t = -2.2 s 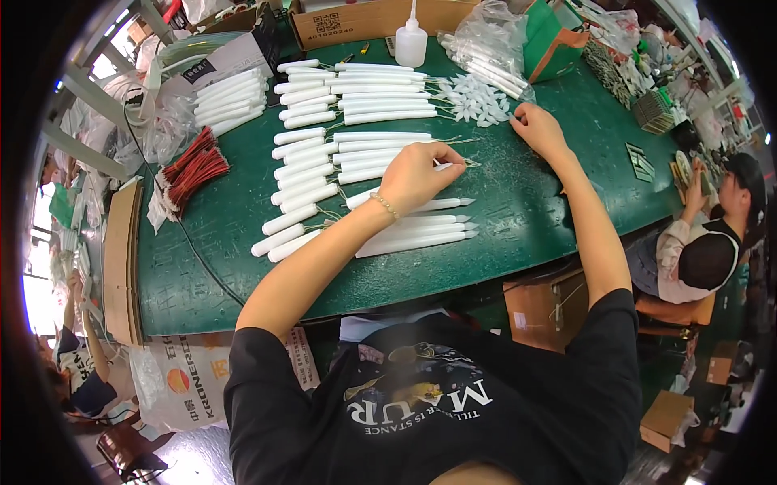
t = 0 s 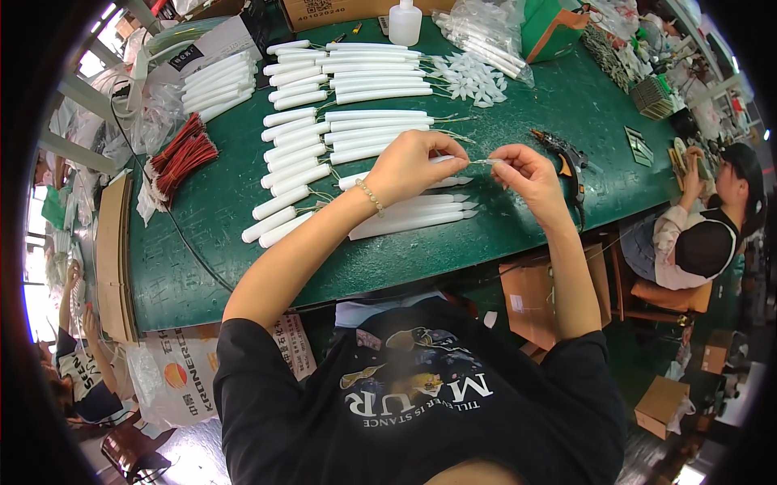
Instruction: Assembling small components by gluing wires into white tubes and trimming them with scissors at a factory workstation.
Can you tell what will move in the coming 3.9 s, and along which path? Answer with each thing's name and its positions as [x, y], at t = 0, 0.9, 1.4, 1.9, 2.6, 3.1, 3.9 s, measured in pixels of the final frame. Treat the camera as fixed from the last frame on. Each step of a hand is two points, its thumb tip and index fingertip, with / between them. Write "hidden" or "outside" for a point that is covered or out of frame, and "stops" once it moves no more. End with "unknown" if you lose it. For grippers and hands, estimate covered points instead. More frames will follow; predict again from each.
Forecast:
long white candle tube with wire: [395, 171] [396, 171] [410, 170] [413, 170] [412, 171] [412, 173] [409, 177]
translucent plastic flame tip: [495, 161] [479, 167] [476, 163] [475, 166] [474, 169] stops
left hand: [460, 165]/[458, 160] [462, 164]/[460, 159] [454, 178]/[452, 166] [457, 176]/[454, 165] [457, 177]/[450, 175] [457, 178]/[451, 177] [448, 180]/[450, 171]
right hand: [497, 163]/[492, 157] [482, 168]/[475, 159] [482, 163]/[475, 158] unknown

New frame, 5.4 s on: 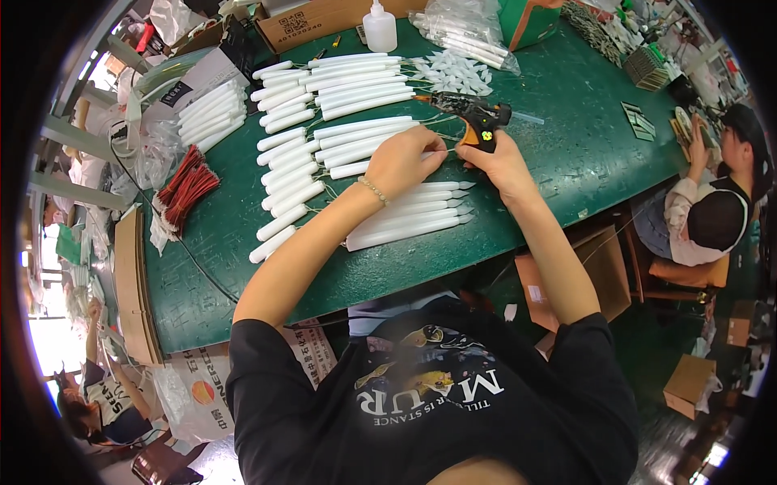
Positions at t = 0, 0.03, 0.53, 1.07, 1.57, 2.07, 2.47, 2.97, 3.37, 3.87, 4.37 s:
black and orange hot glue gun: [476, 116] [475, 116] [491, 116] [510, 151] [504, 153] [503, 154] [505, 154] [567, 126] [559, 127] stops
translucent plastic flame tip: hidden hidden hidden hidden hidden hidden hidden hidden [469, 101] [471, 149] [467, 153]
right hand: [461, 146]/[468, 134] [458, 146]/[466, 135] [480, 142]/[479, 125] [502, 163]/[504, 172] [493, 166]/[498, 171] [493, 166]/[498, 169] [494, 167]/[500, 172] [569, 119]/[567, 144] [480, 105]/[482, 100] [471, 152]/[469, 144] [469, 159]/[466, 150]

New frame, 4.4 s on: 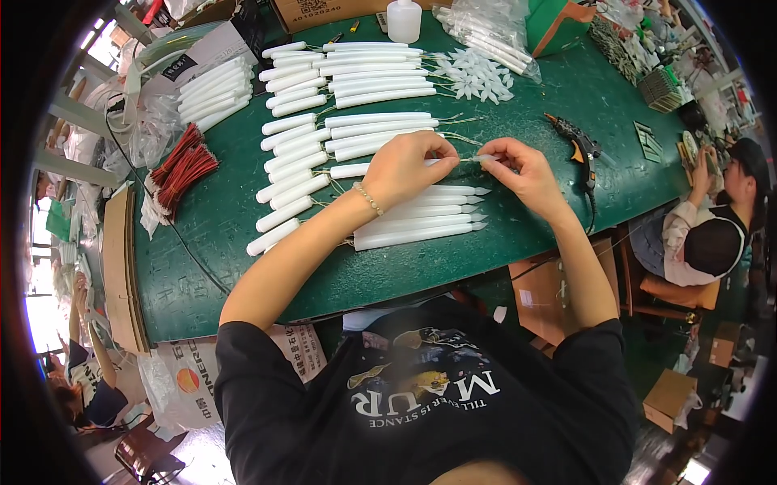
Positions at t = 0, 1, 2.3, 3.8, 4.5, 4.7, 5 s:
long white candle tube with wire: [384, 167] [384, 167] [387, 167] [402, 164] [397, 171] [410, 175] [410, 175]
translucent plastic flame tip: [484, 158] [485, 159] [475, 161] [468, 165] [462, 163] [466, 174] [466, 174]
left hand: [451, 161]/[449, 157] [454, 163]/[450, 157] [455, 163]/[454, 158] [456, 172]/[449, 167] [444, 173]/[443, 161] [433, 151]/[431, 140] [440, 137]/[442, 127]
right hand: [486, 164]/[483, 154] [487, 164]/[483, 153] [478, 165]/[474, 155] [472, 165]/[469, 164] [498, 154]/[496, 148] [580, 147]/[600, 143] [579, 160]/[593, 159]

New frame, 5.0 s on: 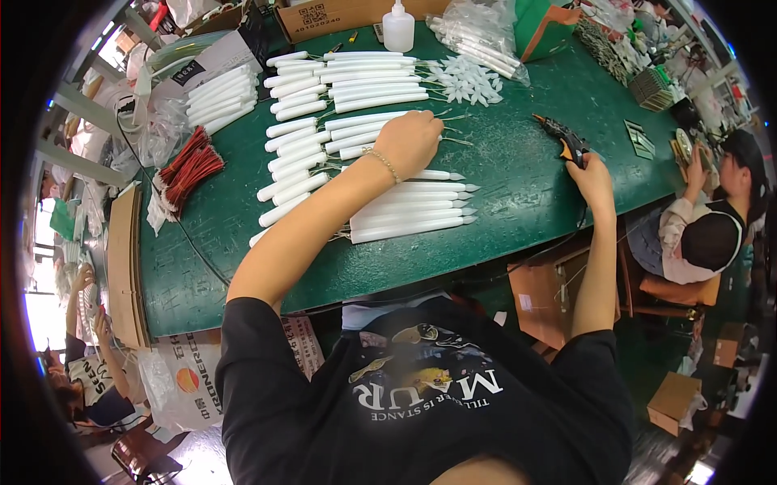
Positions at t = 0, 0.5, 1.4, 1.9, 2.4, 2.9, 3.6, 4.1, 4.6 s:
black and orange hot glue gun: [568, 141] [529, 117] [524, 118] [515, 142] [515, 141] [515, 143] [551, 134] stops
translucent plastic flame tip: hidden hidden hidden hidden hidden hidden [494, 101] [472, 120] [474, 143]
left hand: [434, 139]/[436, 130] [450, 142]/[454, 136] [451, 128]/[446, 127] [449, 124]/[443, 126] [447, 125]/[442, 125] [448, 125]/[444, 126] [449, 137]/[444, 141] [448, 142]/[444, 145] [447, 145]/[447, 150]
right hand: [570, 159]/[584, 158] [514, 142]/[513, 135] [501, 138]/[509, 122] [502, 154]/[502, 164] [502, 152]/[504, 159] [503, 152]/[507, 163] [508, 105]/[508, 98] [477, 126]/[480, 118] [477, 146]/[474, 141]

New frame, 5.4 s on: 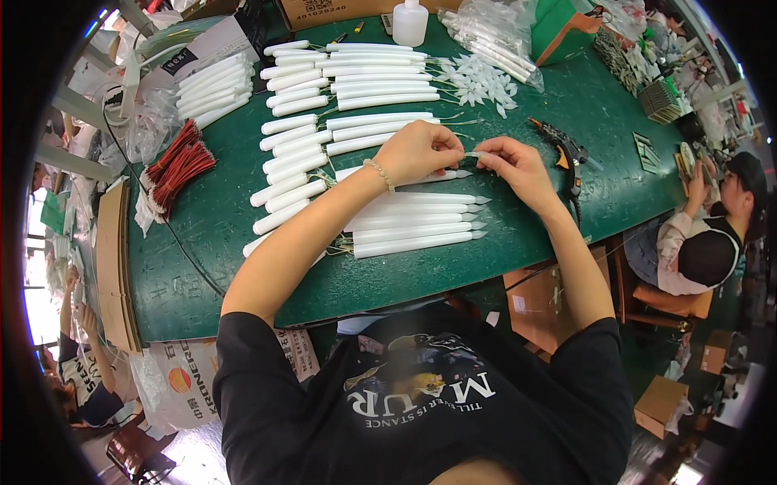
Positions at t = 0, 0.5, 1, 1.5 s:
left hand: [461, 155]/[458, 159] [463, 158]/[458, 161] [447, 166]/[444, 154] [451, 163]/[446, 155]

